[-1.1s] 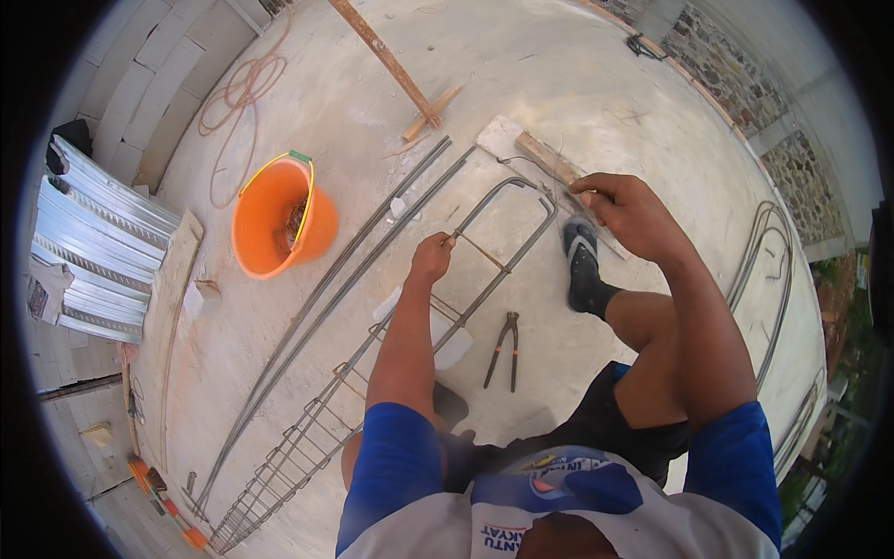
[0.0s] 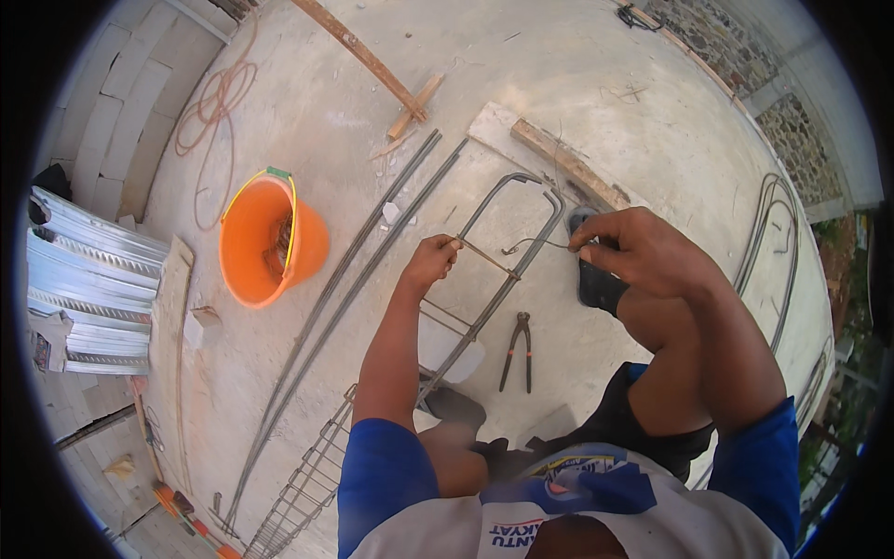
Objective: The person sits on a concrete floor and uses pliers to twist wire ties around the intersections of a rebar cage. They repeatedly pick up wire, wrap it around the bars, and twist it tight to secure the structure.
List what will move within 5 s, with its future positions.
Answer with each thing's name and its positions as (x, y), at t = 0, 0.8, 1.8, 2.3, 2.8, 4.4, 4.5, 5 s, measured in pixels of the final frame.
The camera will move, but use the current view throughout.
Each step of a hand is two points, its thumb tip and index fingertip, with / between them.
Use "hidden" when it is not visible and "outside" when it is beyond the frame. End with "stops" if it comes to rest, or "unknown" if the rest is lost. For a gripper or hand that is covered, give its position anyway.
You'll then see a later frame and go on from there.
thin tie wire: (538, 240) (513, 228) (449, 231) (459, 240) (460, 241) (459, 250) (459, 247) (460, 240)
left hand: (460, 245)/(460, 252) (460, 244)/(462, 247) (459, 241)/(461, 236) (452, 246)/(459, 234) (446, 238)/(458, 234) (448, 259)/(449, 261) (450, 252)/(449, 253) (449, 236)/(447, 234)
right hand: (593, 252)/(581, 245) (541, 241)/(533, 238) (474, 243)/(474, 246) (471, 246)/(474, 249) stops

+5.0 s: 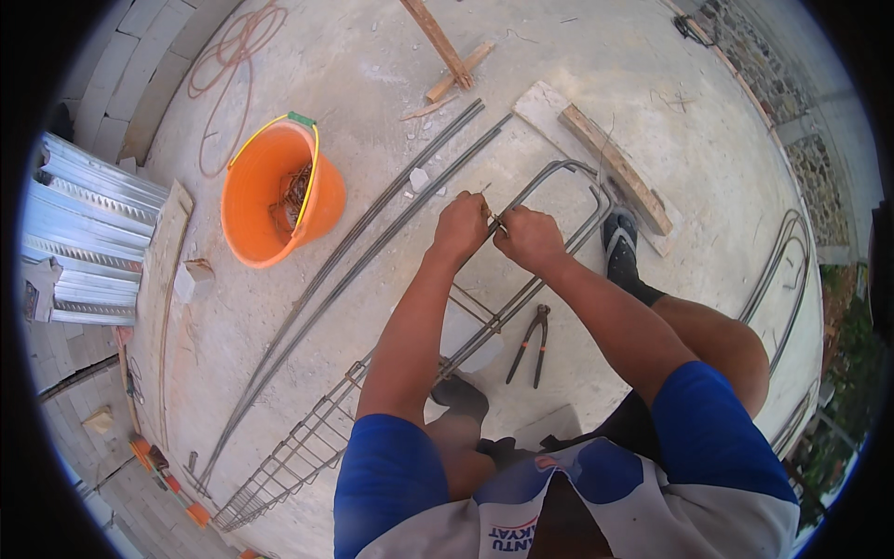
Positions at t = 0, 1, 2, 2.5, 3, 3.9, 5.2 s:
thin tie wire: (496, 221) (503, 217) (502, 213) (510, 208) (501, 219) stops
black and orange pliers: (532, 342) (532, 342) (532, 342) (532, 342) (533, 343) (580, 302) (544, 193)
left hand: (484, 215)/(481, 212) (496, 214)/(495, 213) (502, 205)/(493, 210) (520, 210)/(501, 218) (501, 224)/(499, 215) (502, 220)/(498, 209) (507, 214)/(503, 183)
right hand: (504, 233)/(510, 230) (516, 209)/(516, 215) (506, 217)/(514, 220) (490, 252)/(475, 252) (516, 353)/(545, 352) (612, 321)/(602, 315) (556, 197)/(558, 192)

